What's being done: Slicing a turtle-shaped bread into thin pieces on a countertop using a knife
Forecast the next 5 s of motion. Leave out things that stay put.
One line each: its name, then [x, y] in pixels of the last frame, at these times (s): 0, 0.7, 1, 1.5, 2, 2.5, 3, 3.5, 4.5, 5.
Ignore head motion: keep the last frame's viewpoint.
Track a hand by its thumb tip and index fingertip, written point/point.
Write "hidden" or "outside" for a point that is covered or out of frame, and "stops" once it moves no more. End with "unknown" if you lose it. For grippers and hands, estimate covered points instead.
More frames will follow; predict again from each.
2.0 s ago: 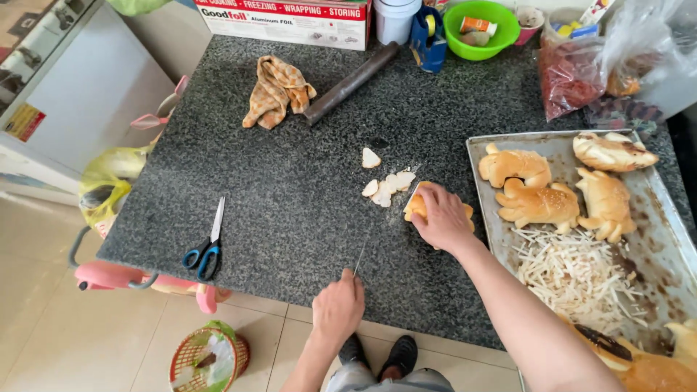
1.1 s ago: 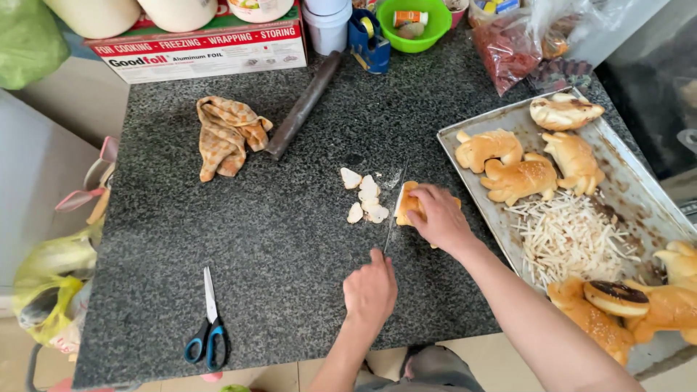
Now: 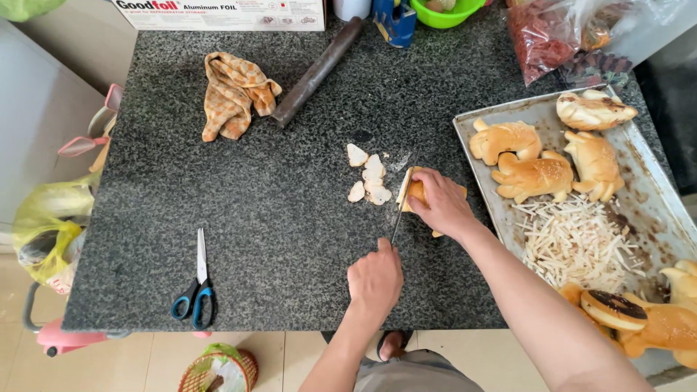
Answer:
long serrated knife: [400, 211] [399, 207] [399, 215] [398, 206] [399, 205] [395, 215] [397, 212] [399, 200] [388, 237] [387, 237]
left hand: [394, 254]/[384, 252] [393, 247]/[384, 244] [391, 260]/[383, 259] [392, 247]/[384, 238] [393, 246]/[386, 244] [387, 266]/[381, 259] [391, 258]/[382, 250] [391, 241]/[386, 234] [375, 285]/[367, 286] [376, 285]/[368, 289]

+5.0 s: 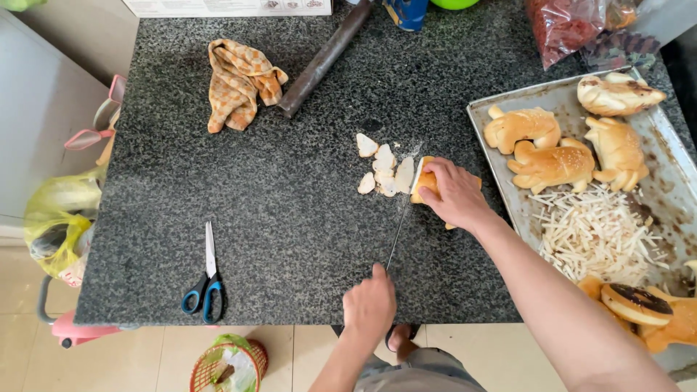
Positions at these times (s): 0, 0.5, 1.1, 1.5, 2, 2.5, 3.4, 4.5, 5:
long serrated knife: [399, 231] [384, 254] [412, 213] [413, 210] [410, 215] [410, 213] [410, 204] [404, 218] [405, 216]
left hand: [387, 279]/[379, 284] [379, 294]/[368, 291] [406, 254]/[395, 251] [404, 254]/[393, 247] [403, 264]/[392, 256] [405, 266]/[390, 252] [403, 253]/[394, 248] [395, 262]/[386, 266] [397, 264]/[388, 262]

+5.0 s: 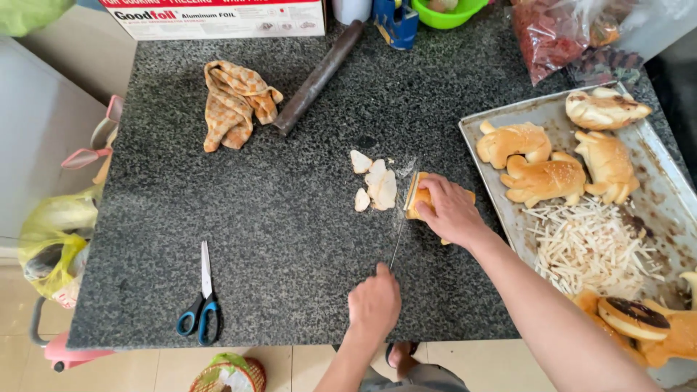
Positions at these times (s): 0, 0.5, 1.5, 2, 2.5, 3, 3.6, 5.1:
long serrated knife: [400, 232] [403, 222] [389, 261] [400, 229] [410, 229] [411, 223] [407, 228] [408, 215]
left hand: [393, 281]/[384, 278] [395, 267]/[387, 267] [376, 311]/[370, 314] [394, 272]/[385, 279] [405, 272]/[391, 264] [403, 268]/[393, 263] [402, 281]/[389, 268] [401, 264]/[394, 258]

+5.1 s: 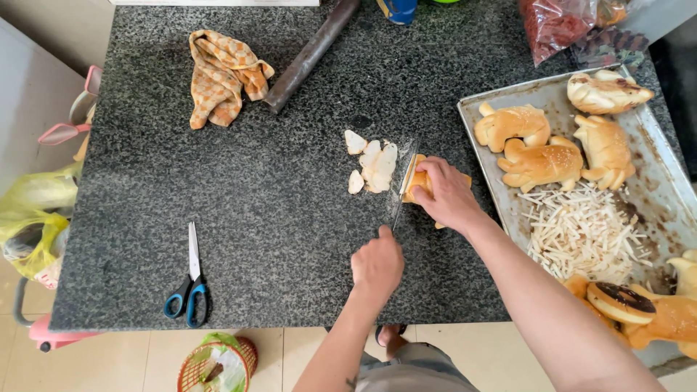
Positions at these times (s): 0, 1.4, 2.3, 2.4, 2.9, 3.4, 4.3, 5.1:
long serrated knife: [402, 198] [391, 224] [394, 218] [395, 216] [378, 255] [377, 234] [405, 212] [406, 209]
left hand: [393, 248]/[386, 241] [380, 273]/[370, 266] [380, 264]/[375, 268] [382, 260]/[377, 267] [361, 303]/[356, 307] [363, 282]/[356, 285] [398, 253]/[386, 254] [396, 252]/[387, 249]

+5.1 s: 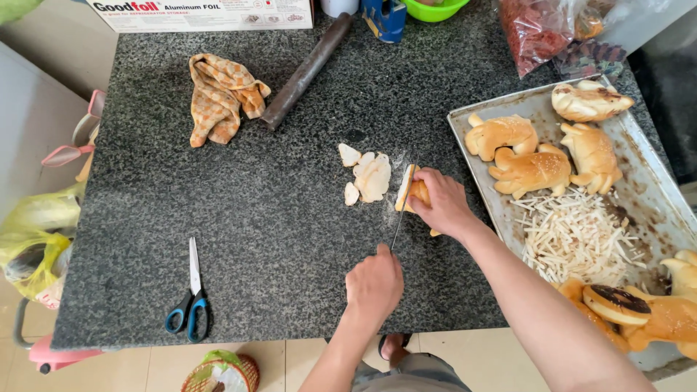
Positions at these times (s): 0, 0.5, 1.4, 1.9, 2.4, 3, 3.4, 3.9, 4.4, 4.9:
long serrated knife: [401, 218] [401, 212] [397, 217] [394, 224] [397, 210] [394, 222] [392, 228] [389, 242] [393, 228] [394, 225]
left hand: [393, 260]/[384, 257] [395, 259]/[382, 246] [389, 270]/[376, 253] [384, 277]/[376, 263] [389, 258]/[383, 256] [383, 267]/[378, 272] [377, 276]/[371, 269] [377, 293]/[369, 288] [378, 278]/[377, 279] [385, 273]/[379, 274]

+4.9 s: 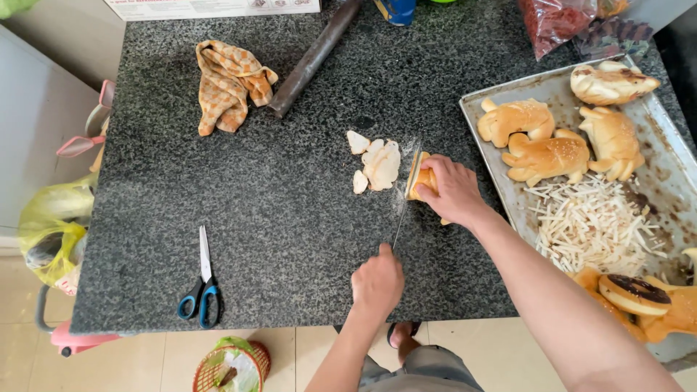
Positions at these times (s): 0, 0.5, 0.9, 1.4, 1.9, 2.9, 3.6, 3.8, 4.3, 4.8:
long serrated knife: [403, 213] [396, 240] [392, 247] [402, 210] [412, 209] [410, 213] [408, 212] [412, 195] [409, 202] [406, 214]
left hand: [394, 261]/[387, 262] [383, 291]/[378, 294] [380, 299]/[372, 299] [392, 253]/[385, 258] [407, 250]/[396, 249] [404, 262]/[392, 252] [400, 258]/[390, 256] [408, 241]/[395, 228] [406, 255]/[391, 240] [400, 259]/[391, 262]

